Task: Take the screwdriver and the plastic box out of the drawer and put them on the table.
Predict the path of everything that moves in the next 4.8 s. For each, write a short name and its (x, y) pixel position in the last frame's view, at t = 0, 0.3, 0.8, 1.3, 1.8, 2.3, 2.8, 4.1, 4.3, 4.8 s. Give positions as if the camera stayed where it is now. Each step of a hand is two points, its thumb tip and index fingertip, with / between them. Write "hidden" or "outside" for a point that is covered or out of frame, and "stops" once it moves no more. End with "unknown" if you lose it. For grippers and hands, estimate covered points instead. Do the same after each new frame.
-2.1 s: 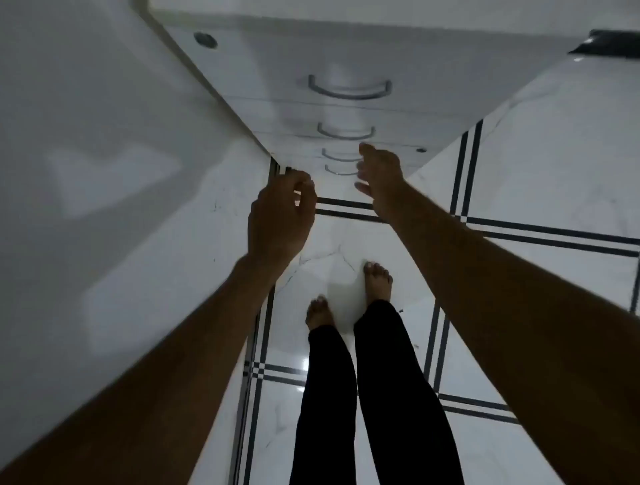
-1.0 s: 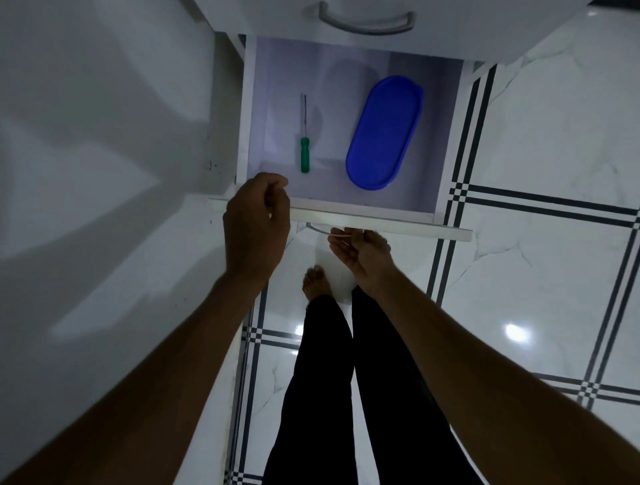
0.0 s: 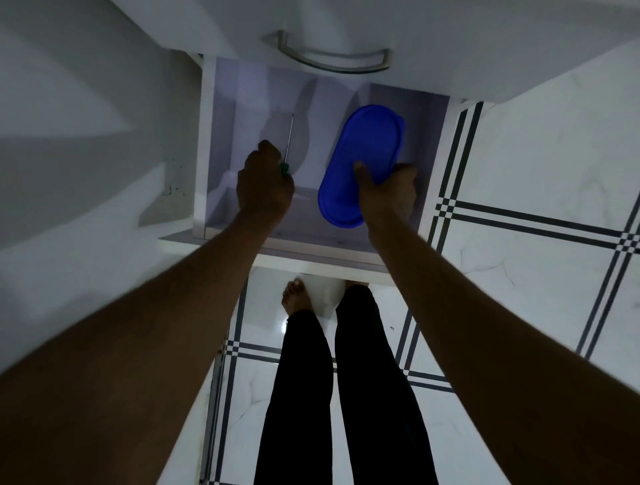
white drawer with metal handle: (318, 175) (318, 175) (318, 175) (317, 165) (327, 113) (329, 95) (397, 107) hidden hidden hidden
green-handled screwdriver: (286, 163) (254, 171) (188, 284) (216, 245) (227, 187) (232, 181) (382, 283) hidden hidden hidden
plastic box with blue lid: (360, 165) (354, 162) (309, 361) (304, 288) (333, 217) (345, 187) (619, 380) hidden hidden hidden
left hand: (288, 168)/(275, 151) (260, 179)/(255, 167) (200, 293)/(194, 277) (222, 254)/(220, 237) (235, 195)/(228, 177) (243, 193)/(233, 175) (391, 313)/(385, 243) unknown
right hand: (356, 164)/(389, 167) (363, 157)/(376, 168) (300, 362)/(343, 296) (297, 288)/(379, 234) (332, 219)/(403, 143) (349, 188)/(420, 109) outside unknown

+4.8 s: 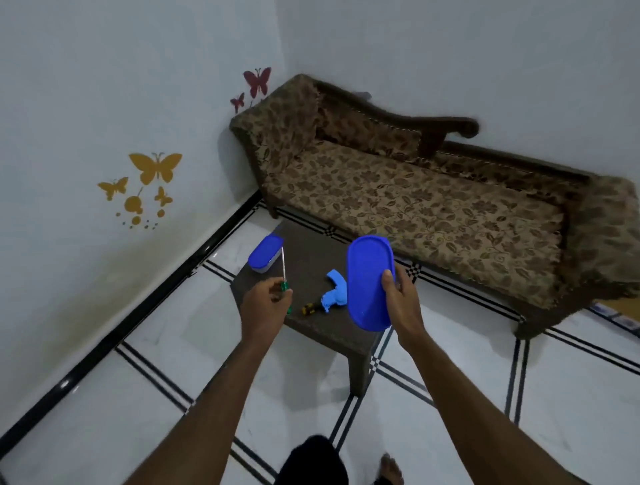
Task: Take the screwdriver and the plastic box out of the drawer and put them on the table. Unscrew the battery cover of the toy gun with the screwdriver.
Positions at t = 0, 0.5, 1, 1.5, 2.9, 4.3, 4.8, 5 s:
green-handled screwdriver: (285, 283) (281, 262) (284, 274) stops
plastic box with blue lid: (370, 283) (324, 252) (311, 269) stops
blue toy gun: (335, 293) (335, 293) (335, 293) (335, 293) (335, 293) (335, 293) (335, 293) (352, 277)
left hand: (290, 291)/(284, 281) (284, 262)/(282, 259) (285, 273)/(284, 270) (283, 276)/(280, 271) (313, 251)/(307, 250) (329, 270)/(326, 276) (338, 290)/(336, 300) (341, 279)/(339, 288)
right hand: (387, 268)/(387, 260) (335, 245)/(339, 244) (319, 267)/(322, 268) (318, 270)/(325, 268) (329, 204)/(312, 193) (308, 259)/(296, 272) (324, 275)/(304, 287) (325, 270)/(306, 280)

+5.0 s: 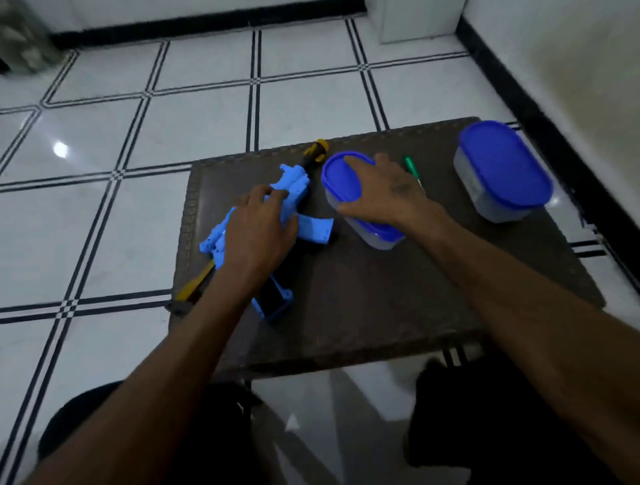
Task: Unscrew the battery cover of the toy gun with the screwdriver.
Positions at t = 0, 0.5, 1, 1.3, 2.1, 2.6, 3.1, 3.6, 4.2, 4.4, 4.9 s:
green-handled screwdriver: (413, 169) (413, 169) (413, 169) (413, 169) (399, 161) (382, 161) (333, 222) (328, 233) (323, 242) (318, 251) (308, 254)
plastic box with blue lid: (362, 200) (488, 289) (518, 268) (504, 239) (511, 231) stops
blue toy gun: (265, 228) (258, 231) (260, 226) (263, 219) (265, 218) (262, 222) (255, 232) (276, 218) stops
left hand: (292, 217)/(282, 196) (296, 265)/(278, 235) (283, 260)/(267, 234) (281, 250)/(262, 221) (269, 217)/(249, 196) (260, 217)/(242, 196) (263, 267)/(236, 227) (301, 261)/(262, 211) (301, 268)/(262, 212) stops
right hand: (337, 206)/(350, 154) (454, 278)/(492, 237) (485, 249)/(535, 216) (474, 222)/(522, 192) (391, 171)/(402, 154) (382, 164)/(380, 153) (337, 208)/(339, 188) (322, 221)/(320, 188) (317, 234)/(312, 203) (310, 244)/(301, 215) (301, 247)/(285, 225)

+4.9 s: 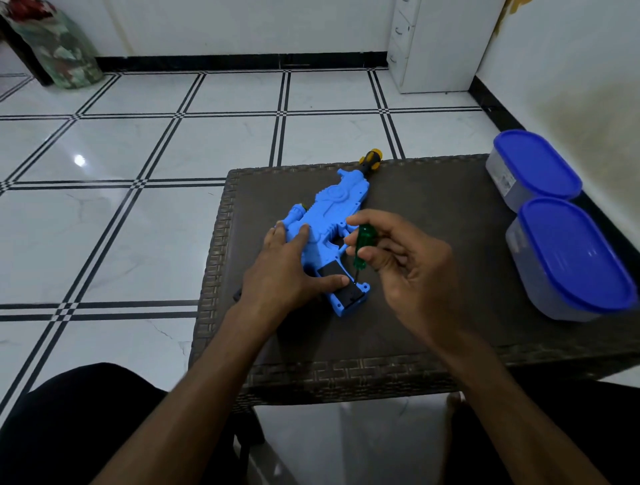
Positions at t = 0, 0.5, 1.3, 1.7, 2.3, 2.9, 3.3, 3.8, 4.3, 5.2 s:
right hand: (363, 245)/(353, 217) (343, 245)/(347, 227) (361, 249)/(354, 219) (353, 250)/(352, 231) (358, 247)/(349, 222) (365, 244)/(349, 227) (358, 246)/(348, 218) (363, 245)/(358, 211) (361, 247)/(356, 213) (363, 242)/(351, 214)

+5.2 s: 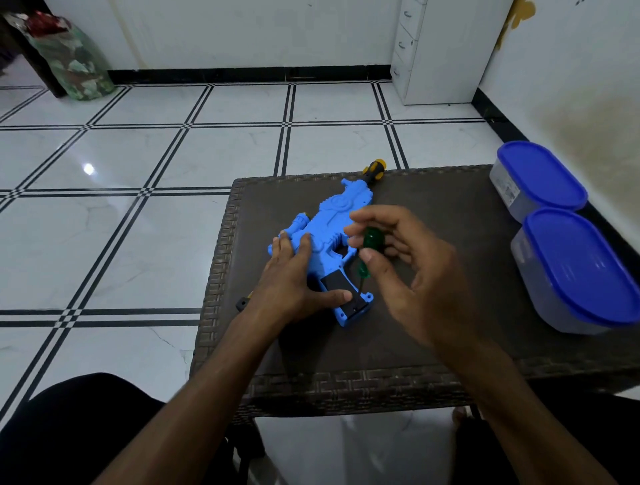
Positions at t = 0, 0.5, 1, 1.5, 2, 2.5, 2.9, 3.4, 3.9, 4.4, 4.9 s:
right hand: (365, 252)/(354, 223) (367, 253)/(359, 220) (374, 257)/(361, 230) (379, 252)/(362, 226) (373, 258)/(357, 234) (370, 261)/(354, 237) (371, 258)/(361, 223) (375, 262)/(364, 240) (374, 260)/(360, 243) (370, 261)/(364, 234) (371, 260)/(365, 234)

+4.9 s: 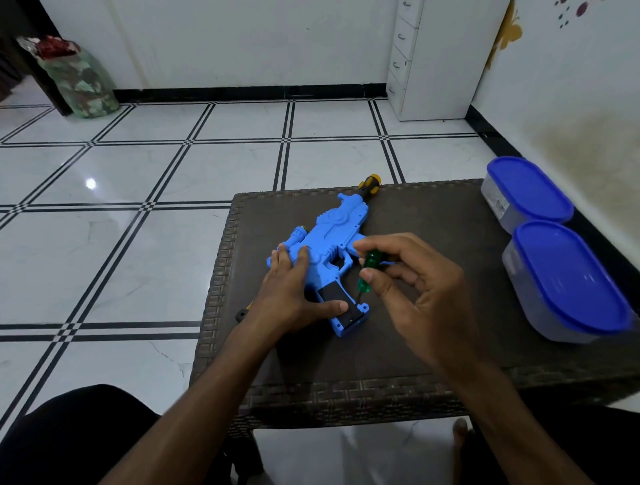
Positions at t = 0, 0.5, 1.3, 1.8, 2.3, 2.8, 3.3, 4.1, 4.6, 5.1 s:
right hand: (365, 271)/(358, 246) (345, 284)/(345, 266) (357, 277)/(342, 254) (356, 276)/(341, 255) (358, 272)/(363, 227) (356, 277)/(361, 232) (357, 275)/(366, 229) (357, 278)/(361, 238) (351, 279)/(344, 258) (354, 276)/(339, 257)

